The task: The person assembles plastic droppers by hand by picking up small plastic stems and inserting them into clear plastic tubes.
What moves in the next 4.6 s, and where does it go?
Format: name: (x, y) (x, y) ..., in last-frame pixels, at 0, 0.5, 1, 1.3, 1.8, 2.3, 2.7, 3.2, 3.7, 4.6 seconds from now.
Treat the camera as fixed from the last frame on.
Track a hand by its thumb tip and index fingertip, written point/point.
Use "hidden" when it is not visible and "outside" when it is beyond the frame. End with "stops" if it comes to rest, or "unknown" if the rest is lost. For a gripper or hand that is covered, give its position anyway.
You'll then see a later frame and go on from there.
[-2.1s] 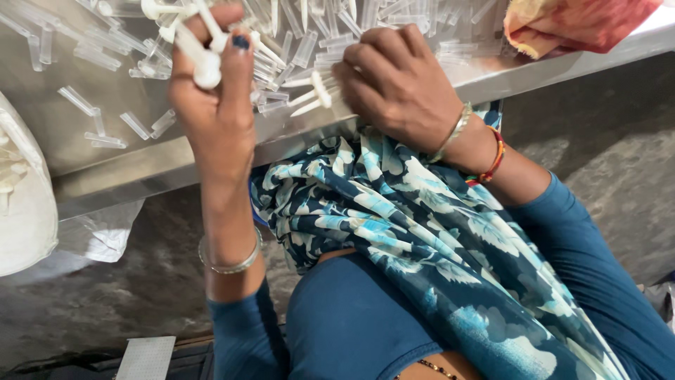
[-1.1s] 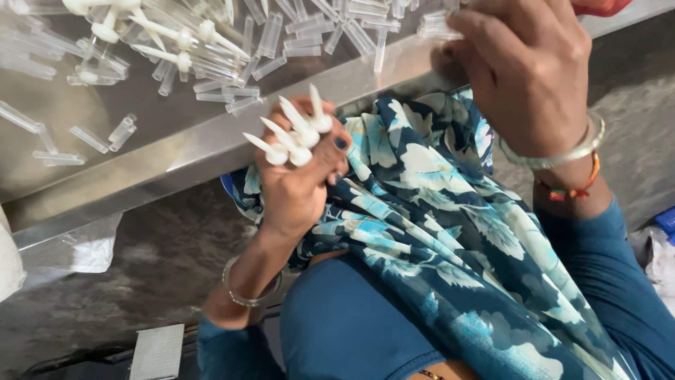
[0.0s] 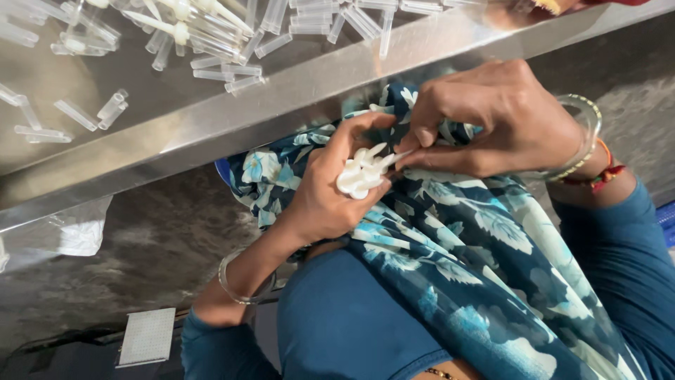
small bunch of white droppers: (362, 174) (353, 163) (353, 167) (358, 163) (353, 160) (355, 170) (376, 180) (356, 169) (366, 177) (354, 166)
clear plastic tube cap: (400, 157) (389, 142) (389, 150) (392, 145) (384, 139) (390, 151) (395, 170) (390, 150) (394, 164) (389, 146)
clear plastic tube cap: hidden hidden (389, 140) (388, 171) (389, 164) (393, 175) (410, 185) (394, 174) (404, 183) (393, 169)
clear plastic tube cap: hidden hidden hidden hidden hidden (387, 128) (378, 156) (368, 138) stops
clear plastic tube cap: hidden hidden hidden hidden hidden hidden hidden hidden (369, 152) (347, 140)
left hand: (389, 180)/(385, 121) (385, 173)/(375, 113) (383, 181)/(374, 108) (393, 186)/(362, 97) (377, 181)/(352, 98) (378, 187)/(355, 100) (390, 191)/(375, 107) (377, 191)/(360, 101) (385, 190)/(363, 101) (375, 186)/(353, 95)
right hand: (412, 165)/(434, 145) (433, 37)/(444, 25) (416, 141)/(412, 121) (414, 183)/(409, 162) (411, 80)/(397, 79) (420, 129)/(411, 118) (398, 163)/(395, 150) (405, 40)/(402, 25) (396, 148)/(393, 138) (404, 97)/(397, 84)

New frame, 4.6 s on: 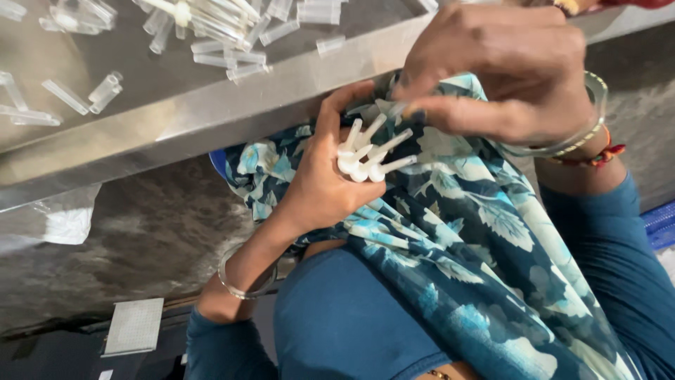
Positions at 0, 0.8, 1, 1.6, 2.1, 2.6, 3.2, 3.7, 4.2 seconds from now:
small bunch of white droppers: (360, 159) (360, 154) (357, 151) (367, 157) (339, 135) hidden hidden hidden hidden
clear plastic tube cap: (400, 164) (399, 154) (396, 152) (390, 141) (384, 131) hidden hidden hidden hidden
clear plastic tube cap: (394, 109) (366, 139) (362, 138) hidden hidden hidden hidden hidden hidden
clear plastic tube cap: hidden hidden (428, 7) (386, 156) hidden hidden hidden hidden hidden
left hand: (380, 180)/(361, 86) (382, 175)/(362, 83) (379, 174)/(359, 81) (392, 174)/(360, 80) (352, 144)/(313, 62) (44, 84)/outside outside/(176, 3) (205, 35)/(164, 6) (78, 32)/(59, 37)
right hand: (418, 88)/(412, 75) (420, 57)/(427, 42) (449, 29)/(439, 15) (402, 183)/(402, 149) (452, 115)/(458, 85) (449, 61)/(453, 31) unknown

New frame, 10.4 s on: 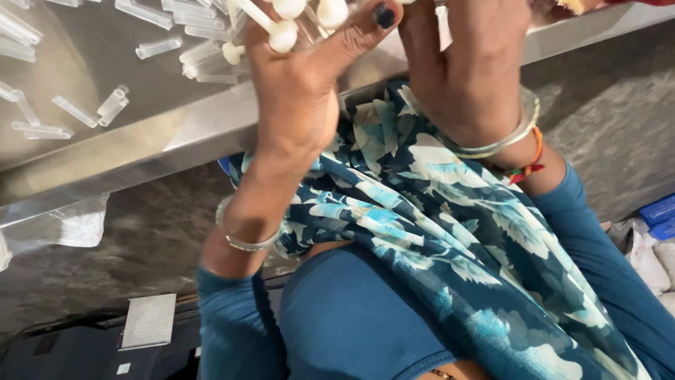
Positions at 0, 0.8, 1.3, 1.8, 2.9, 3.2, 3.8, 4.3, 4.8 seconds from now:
large bunch of white droppers: (295, 16) (331, 38) (324, 140) (334, 155) (342, 155) (347, 157) (349, 160) (349, 159) (358, 166)
clear plastic tube cap: hidden hidden hidden hidden (401, 129) (403, 135) (405, 137) (411, 138) (415, 149)
clear plastic tube cap: hidden hidden hidden hidden hidden (409, 143) (394, 168) (394, 173) (405, 179)
clear plastic tube cap: hidden hidden hidden hidden hidden hidden hidden (410, 103) (405, 133)
left hand: (372, 30)/outside (408, 73)/(394, 33) (361, 167)/(326, 97) (363, 186)/(336, 120) (369, 184)/(350, 120) (373, 187)/(352, 124) (376, 186)/(363, 128) (379, 192)/(358, 122) (377, 201)/(365, 111)
right hand: (407, 4)/outside (406, 51)/(398, 7) (454, 31)/(457, 9) (447, 43)/(449, 26) unknown

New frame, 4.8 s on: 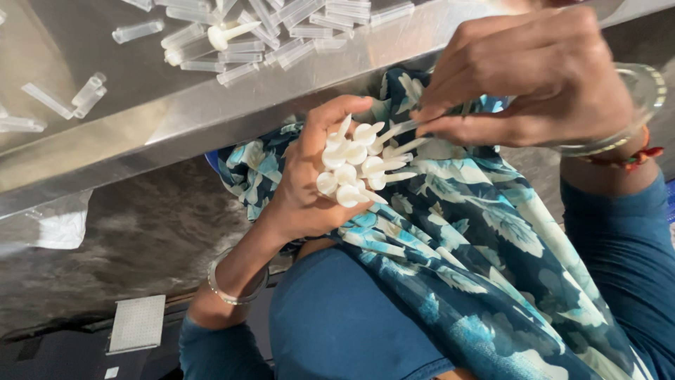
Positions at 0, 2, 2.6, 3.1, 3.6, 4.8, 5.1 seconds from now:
large bunch of white droppers: (353, 164) (345, 149) (361, 154) (349, 145) (360, 150) (349, 161) (361, 171)
clear plastic tube cap: (411, 146) (406, 132) hidden hidden hidden hidden hidden
clear plastic tube cap: (401, 129) (381, 120) (390, 122) (379, 114) (391, 116) hidden hidden
clear plastic tube cap: hidden hidden (398, 145) (391, 132) (406, 140) hidden hidden
left hand: (373, 199)/(360, 107) (364, 184)/(362, 126) (374, 175)/(366, 110) (366, 177)/(358, 107) (379, 180)/(365, 105) (371, 187)/(357, 115) (374, 194)/(365, 121)

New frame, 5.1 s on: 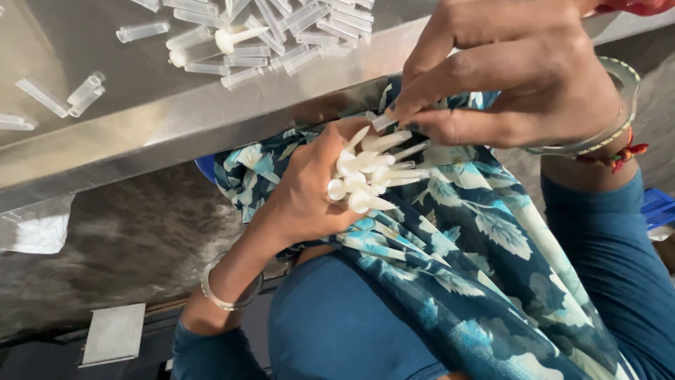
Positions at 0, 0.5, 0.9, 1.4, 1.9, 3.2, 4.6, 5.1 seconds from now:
large bunch of white droppers: (364, 174) (380, 180) (358, 160) (369, 167) (381, 182) (354, 153) (345, 146) (344, 141)
clear plastic tube cap: (384, 121) (377, 144) (355, 116) (371, 127) (386, 141) (345, 110) (328, 103) (325, 97)
clear plastic tube cap: hidden hidden hidden (396, 133) (408, 165) hidden hidden hidden
left hand: (376, 197)/(371, 124) (383, 196)/(369, 91) (368, 193)/(345, 85) (381, 193)/(350, 76) (387, 192)/(362, 86) (374, 185)/(328, 77) (364, 167)/(305, 69) (363, 168)/(305, 68)
right hand: (430, 120)/(422, 100) (397, 137)/(403, 122) unknown

